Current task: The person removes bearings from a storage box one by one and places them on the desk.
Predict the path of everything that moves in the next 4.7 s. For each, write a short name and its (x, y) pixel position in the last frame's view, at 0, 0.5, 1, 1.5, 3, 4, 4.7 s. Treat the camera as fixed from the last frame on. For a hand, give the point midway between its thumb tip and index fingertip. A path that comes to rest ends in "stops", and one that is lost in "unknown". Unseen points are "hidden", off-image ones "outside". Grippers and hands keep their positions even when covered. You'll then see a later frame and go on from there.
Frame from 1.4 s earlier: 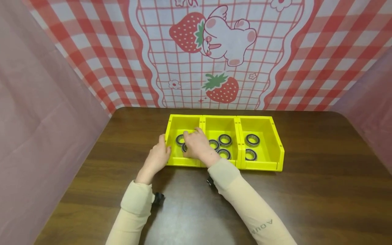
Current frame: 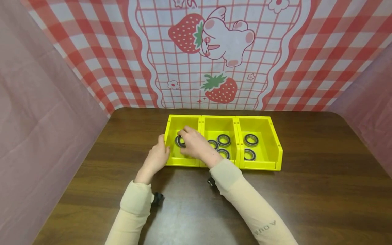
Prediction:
black and silver ring bearing: (183, 142) (181, 142) (180, 143) (179, 145) (177, 161) (176, 179) (176, 182)
right hand: (184, 141) (183, 142) (181, 142) (179, 143) (177, 159) (176, 178) (177, 183)

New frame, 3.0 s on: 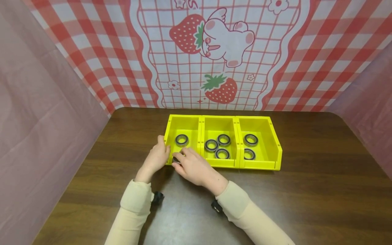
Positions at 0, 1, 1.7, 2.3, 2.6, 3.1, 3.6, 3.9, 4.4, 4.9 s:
black and silver ring bearing: (178, 161) (177, 178) (176, 181) (176, 182) hidden hidden hidden (179, 178) stops
right hand: (177, 158) (176, 177) (178, 182) (177, 181) (178, 181) (177, 180) (176, 179) (176, 177) (179, 166) (179, 158)

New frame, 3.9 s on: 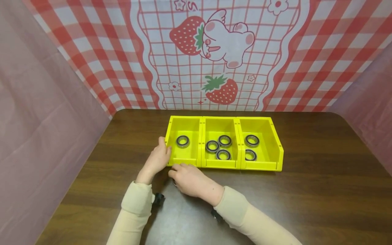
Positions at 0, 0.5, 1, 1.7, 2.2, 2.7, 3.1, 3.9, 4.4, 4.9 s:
right hand: (177, 178) (180, 167) (180, 159) (182, 153) (183, 147) (183, 141) (181, 140) (182, 139) (181, 139) (183, 143)

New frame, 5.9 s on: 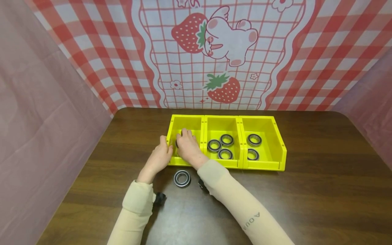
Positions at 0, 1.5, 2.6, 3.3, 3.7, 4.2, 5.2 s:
black and silver ring bearing: (182, 138) (183, 137) (180, 145) (178, 154) (178, 157) (179, 163) (186, 175)
right hand: (183, 143) (184, 140) (181, 143) (179, 152) (178, 154) (178, 161) (185, 174)

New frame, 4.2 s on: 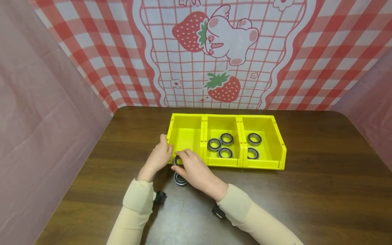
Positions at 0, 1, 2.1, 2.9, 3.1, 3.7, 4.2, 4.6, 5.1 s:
black and silver ring bearing: (179, 161) (186, 173) (193, 176) (196, 178) stops
right hand: (178, 159) (185, 173) (192, 176) (197, 178) (196, 178) stops

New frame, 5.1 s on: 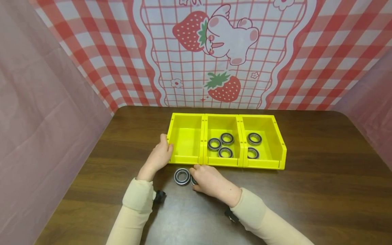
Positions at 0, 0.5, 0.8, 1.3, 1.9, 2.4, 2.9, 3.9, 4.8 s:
right hand: (196, 180) (196, 181) (195, 179) (200, 172) (206, 155) (213, 144) (216, 145) (214, 144) (213, 143)

